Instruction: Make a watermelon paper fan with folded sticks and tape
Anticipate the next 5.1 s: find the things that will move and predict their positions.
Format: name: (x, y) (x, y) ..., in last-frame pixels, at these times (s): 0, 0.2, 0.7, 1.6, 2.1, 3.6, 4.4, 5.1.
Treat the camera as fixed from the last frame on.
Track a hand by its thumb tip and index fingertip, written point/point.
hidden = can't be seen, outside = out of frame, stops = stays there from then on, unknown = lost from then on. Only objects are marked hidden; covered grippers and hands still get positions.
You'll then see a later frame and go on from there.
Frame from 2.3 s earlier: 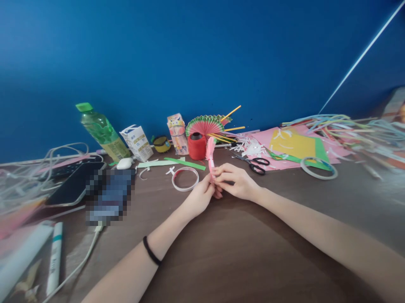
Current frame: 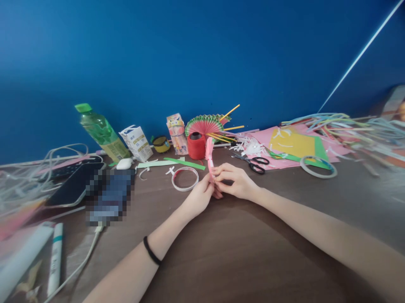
white tape backing strip: hidden hidden hidden hidden hidden hidden (213, 170) (225, 158)
right hand: (218, 182)/(218, 186) (218, 182)/(218, 186) (217, 182)/(217, 185) (218, 182)/(216, 185) (220, 180)/(218, 186) (220, 180)/(220, 188) (220, 184)/(216, 188) (231, 157)/(228, 161)

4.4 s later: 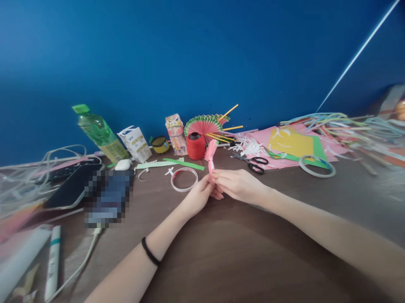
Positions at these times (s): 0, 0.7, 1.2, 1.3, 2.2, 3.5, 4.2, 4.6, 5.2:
pink and green pleated paper fan: (211, 163) (215, 162) (216, 161) (215, 160) (219, 154) (219, 155) (215, 162) (216, 167) (218, 171)
white tape backing strip: (212, 170) (224, 158) (238, 138) (240, 134) hidden hidden hidden hidden hidden
left hand: (220, 180)/(220, 185) (220, 182)/(219, 187) (219, 183)/(219, 187) (219, 183)/(219, 187) (211, 178)/(220, 169) (203, 161)/(202, 164) (204, 159)/(202, 167) (207, 162)/(203, 170) (213, 168)/(211, 177)
right hand: (219, 185)/(216, 188) (230, 157)/(227, 161) (250, 133)/(248, 137) (253, 130)/(252, 134) (238, 158)/(228, 160) (223, 157)/(222, 155) (220, 173)/(216, 160) (221, 180)/(216, 168) (220, 187)/(217, 180)

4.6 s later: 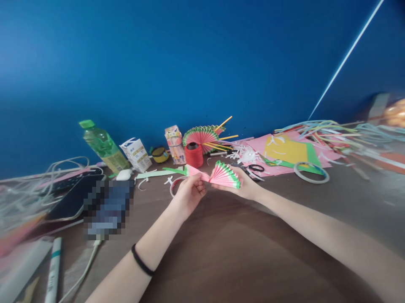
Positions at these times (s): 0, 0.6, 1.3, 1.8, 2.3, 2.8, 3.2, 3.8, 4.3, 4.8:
pink and green pleated paper fan: (211, 178) (213, 181) (215, 180) (215, 180) (214, 181) (215, 179) (216, 180) (212, 184) (210, 189) (214, 181)
left hand: (203, 173)/(199, 180) (208, 178)/(207, 187) (208, 174)/(208, 181) (206, 174)/(205, 182) (205, 173)/(204, 181) (210, 182)/(211, 183) (215, 184)/(213, 190) (211, 178)/(211, 182) (210, 184)/(210, 183) (211, 182)/(210, 183)
right hand: (215, 190)/(212, 178) (215, 197)/(212, 190) (220, 192)/(220, 183) (220, 183)/(219, 180) (215, 191)/(214, 183) (215, 190)/(213, 173) (216, 195)/(211, 176) (215, 187)/(213, 189) (213, 192)/(212, 196) (217, 194)/(213, 189)

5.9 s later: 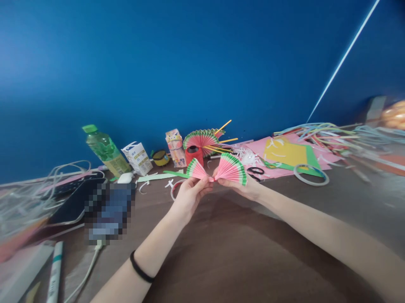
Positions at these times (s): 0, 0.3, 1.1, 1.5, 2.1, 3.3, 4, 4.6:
pink and green pleated paper fan: (215, 175) (208, 171) (213, 173) (213, 174) (201, 169) (208, 176) (212, 182) (210, 186)
left hand: (209, 177)/(210, 179) (203, 173)/(201, 175) (207, 178)/(208, 177) (208, 179)/(210, 177) (199, 172)/(200, 170) (209, 180)/(211, 177) (215, 184)/(207, 172) (209, 183)/(206, 176)
right hand: (219, 183)/(215, 177) (219, 178)/(214, 174) (217, 176)/(218, 176) (219, 176)/(219, 174) (225, 165)/(224, 160) (216, 178)/(220, 179) (214, 185)/(220, 193) (216, 186)/(212, 181)

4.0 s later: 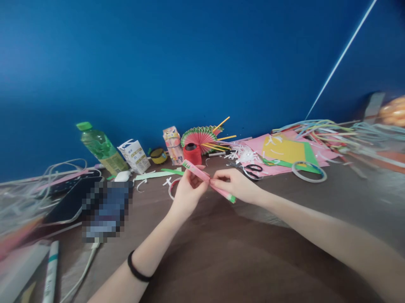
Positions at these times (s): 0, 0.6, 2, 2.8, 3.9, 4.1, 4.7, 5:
pink and green pleated paper fan: (209, 180) (207, 184) (209, 187) (207, 190) (214, 175) (215, 173) (209, 166) (208, 166)
left hand: (212, 181)/(204, 169) (206, 180)/(203, 173) (212, 187)/(208, 181) (207, 189)/(205, 182) (210, 181)/(208, 171) (209, 179)/(208, 174) (202, 171)/(201, 172) (201, 173)/(201, 173)
right hand: (211, 182)/(217, 191) (213, 183)/(209, 179) (212, 191)/(212, 192) (211, 191)/(211, 195) (217, 194)/(218, 185) (219, 192)/(218, 182) (215, 178)/(214, 175) (213, 175)/(216, 171)

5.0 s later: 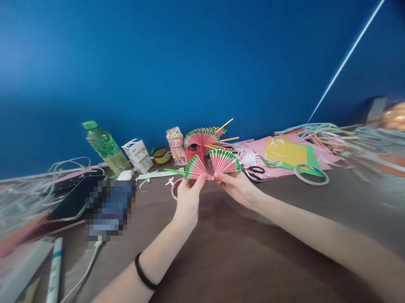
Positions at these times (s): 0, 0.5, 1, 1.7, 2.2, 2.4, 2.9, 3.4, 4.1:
pink and green pleated paper fan: (213, 167) (216, 166) (216, 166) (216, 168) (214, 173) (213, 169) (214, 166) (225, 177) (221, 171)
left hand: (206, 174)/(205, 173) (211, 176)/(208, 174) (211, 176)/(209, 175) (214, 178)/(212, 176) (213, 182)/(214, 182) (215, 178)/(214, 178) (213, 177)/(215, 180) (227, 193)/(228, 195) (218, 179)/(219, 184)
right hand: (218, 175)/(220, 171) (218, 174)/(221, 174) (218, 175)/(220, 174) (217, 180)/(217, 177) (213, 187)/(214, 184) (216, 181)/(215, 178) (220, 182)/(218, 175) (228, 192)/(217, 183) (221, 183)/(213, 176)

